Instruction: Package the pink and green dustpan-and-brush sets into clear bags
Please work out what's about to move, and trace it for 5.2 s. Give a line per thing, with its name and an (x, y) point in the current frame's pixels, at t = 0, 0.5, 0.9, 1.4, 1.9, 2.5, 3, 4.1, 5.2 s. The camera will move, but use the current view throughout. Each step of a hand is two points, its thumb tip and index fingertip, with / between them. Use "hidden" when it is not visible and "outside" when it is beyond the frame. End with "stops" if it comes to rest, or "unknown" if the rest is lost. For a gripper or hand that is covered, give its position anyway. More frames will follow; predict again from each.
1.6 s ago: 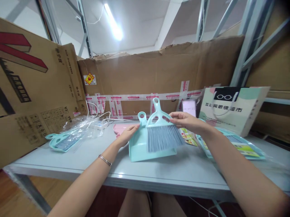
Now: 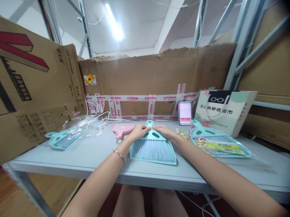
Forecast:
green dustpan: (153, 148) (152, 149) (151, 149) (151, 144) (151, 144) (151, 139) (144, 133) (147, 125) (146, 124)
green hand brush: (152, 141) (151, 142) (150, 142) (150, 138) (150, 139) (148, 134) (142, 125) (144, 118) (136, 119)
yellow-green paper label: (182, 133) (182, 133) (182, 133) (182, 133) (180, 137) (168, 116) (146, 127) (148, 126) (134, 127)
left hand: (153, 128)/(145, 133) (151, 129)/(142, 135) (151, 130)/(142, 134) (150, 129)/(146, 134) (149, 129)/(146, 134) (146, 127)/(145, 131) (142, 121)/(144, 125) (143, 126)/(143, 119) (139, 127)/(142, 117)
right hand: (149, 128)/(150, 131) (148, 130)/(152, 134) (148, 130)/(152, 134) (163, 122)/(162, 121) (182, 140)/(179, 136) (172, 113)/(174, 114) (143, 142)/(140, 140) (168, 112)/(159, 115) (158, 127)/(153, 124)

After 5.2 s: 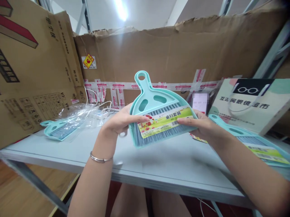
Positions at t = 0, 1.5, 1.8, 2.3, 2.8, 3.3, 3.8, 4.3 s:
green dustpan: (159, 116) (157, 111) (158, 112) (150, 124) (149, 127) (152, 127) (153, 119) (143, 128)
green hand brush: (156, 107) (154, 104) (155, 104) (144, 117) (144, 121) (149, 119) (151, 113) (140, 121)
yellow-green paper label: (165, 121) (165, 111) (166, 111) (159, 117) (155, 121) (157, 121) (160, 117) (148, 126)
clear plastic bag: (82, 117) (78, 113) (74, 113) (112, 108) (136, 114) (142, 114) (141, 107) (142, 117)
left hand: (151, 120)/(153, 107) (89, 118)/(86, 116) (80, 118)/(81, 119) (114, 102)/(114, 106) (129, 117)/(128, 120) (138, 122)/(139, 124) (125, 116)/(122, 112) (144, 134)/(138, 126)
right hand: (176, 120)/(168, 116) (165, 114)/(164, 109) (166, 114)/(164, 111) (159, 121)/(157, 117) (156, 125)/(155, 121) (157, 124)/(157, 120) (160, 122)/(160, 117) (158, 120)/(154, 121)

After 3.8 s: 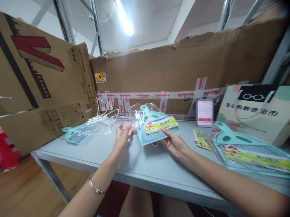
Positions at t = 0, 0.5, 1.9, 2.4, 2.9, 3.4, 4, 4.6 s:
green dustpan: (156, 126) (146, 134) (147, 145) (152, 148) (166, 163) (171, 164) (173, 168) (183, 182)
green hand brush: (154, 121) (143, 128) (145, 137) (151, 140) (163, 154) (169, 156) (173, 160) (181, 173)
yellow-green paper label: (161, 125) (150, 133) (147, 143) (156, 150) (175, 173) (182, 174) (182, 178) (193, 193)
clear plastic bag: (143, 117) (143, 125) (145, 137) (152, 142) (166, 160) (172, 166) (174, 171) (184, 183)
left hand: (131, 124)/(129, 120) (146, 140)/(142, 133) (139, 145)/(139, 139) (140, 144)/(142, 140) (151, 156)/(143, 146) (156, 170)/(139, 150) (150, 199)/(148, 178) (145, 186)/(152, 195)
right hand: (162, 129)/(162, 125) (160, 127)/(157, 128) (155, 137)/(152, 137) (173, 158)/(171, 137) (194, 173)/(193, 161) (200, 176)/(210, 162) (204, 202)/(198, 194) (235, 203)/(233, 209)

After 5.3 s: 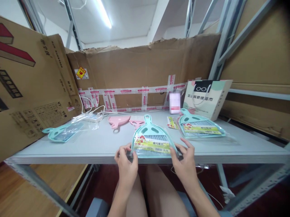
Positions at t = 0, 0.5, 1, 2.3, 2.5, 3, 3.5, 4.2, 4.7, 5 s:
green dustpan: (152, 140) (157, 136) (202, 117) (199, 121) stops
green hand brush: (151, 134) (155, 130) (199, 113) (196, 116) stops
yellow-green paper label: (152, 145) (157, 142) (202, 121) (200, 125) stops
clear plastic bag: (152, 140) (157, 136) (202, 118) (199, 122) stops
pink dustpan: (118, 122) (118, 122) (118, 122) (114, 121) (112, 120) (149, 128) (160, 149) (156, 141) (165, 136) (154, 135)
pink brush with white bristles: (137, 122) (137, 122) (137, 122) (137, 122) (137, 122) (137, 122) (137, 122) (133, 115) (142, 129) (151, 129)
left hand: (133, 151)/(131, 151) (136, 149)/(136, 148) (183, 126)/(185, 123) (128, 120)/(128, 121) (124, 119)/(125, 121) (126, 125)/(131, 131) (142, 134)/(148, 131) (126, 117)/(126, 119) (142, 100)/(140, 105) (150, 110)/(147, 114)

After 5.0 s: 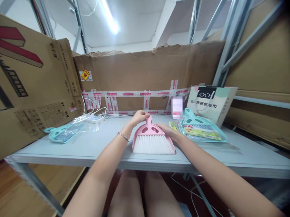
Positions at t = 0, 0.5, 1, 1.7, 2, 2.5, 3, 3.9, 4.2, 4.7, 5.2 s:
pink dustpan: (154, 141) (153, 144) (153, 143) (154, 144) (154, 144) (154, 142) (155, 143) (153, 144) (153, 144) (146, 133) (143, 132)
pink brush with white bristles: (151, 135) (149, 136) (150, 136) (151, 137) (151, 136) (151, 135) (152, 136) (151, 138) (151, 137) (145, 127) (142, 127)
yellow-green paper label: (173, 126) (173, 126) (173, 126) (173, 126) (173, 126) (173, 126) (173, 126) (173, 126) (173, 126) (173, 126) (155, 130)
left hand: (151, 115)/(148, 118) (148, 115)/(146, 116) (150, 125)/(148, 129) (149, 126)/(147, 129) (148, 126)/(147, 130) (149, 125)/(149, 128) (149, 125)/(148, 130) (150, 126)/(148, 131) (151, 125)/(149, 130) (143, 122)/(142, 123) (140, 121)/(139, 122)
right hand: (151, 126)/(152, 129) (150, 125)/(149, 130) (150, 127)/(153, 133) (151, 128)/(154, 133) (150, 128)/(154, 133) (149, 125)/(150, 127) (149, 126)/(151, 128) (148, 126)/(151, 128) (148, 125)/(151, 128) (165, 121)/(163, 121) (163, 134)/(159, 130)

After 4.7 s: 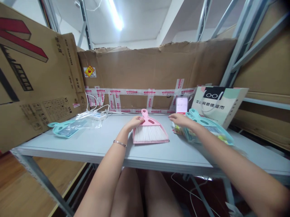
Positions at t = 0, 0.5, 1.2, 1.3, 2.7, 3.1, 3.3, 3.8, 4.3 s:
pink dustpan: (150, 132) (147, 131) (147, 133) (146, 131) (145, 119) (152, 121) (149, 123) (142, 127) (145, 127)
pink brush with white bristles: (148, 127) (146, 126) (146, 127) (145, 126) (142, 114) (149, 116) (146, 118) (138, 123) (142, 122)
yellow-green paper label: (176, 128) (163, 129) (164, 127) (164, 123) (142, 117) (151, 119) (151, 120) (146, 124) (148, 123)
clear plastic bag: (90, 121) (90, 121) (90, 121) (90, 121) (90, 121) (90, 121) (87, 122) (106, 123) (131, 112)
left hand: (147, 121)/(146, 122) (144, 120)/(143, 121) (143, 120)/(143, 121) (143, 120)/(142, 121) (143, 119)/(140, 113) (125, 110)/(121, 109) (100, 118)/(95, 114) (105, 113)/(107, 115) (133, 121)/(135, 121)
right hand: (169, 121)/(167, 121) (166, 134)/(162, 130) (164, 126)/(165, 122) (166, 119)/(168, 117) (152, 117)/(155, 115) (150, 121)/(152, 116) (149, 121)/(150, 117) (145, 125)/(142, 121) (145, 125)/(143, 120)

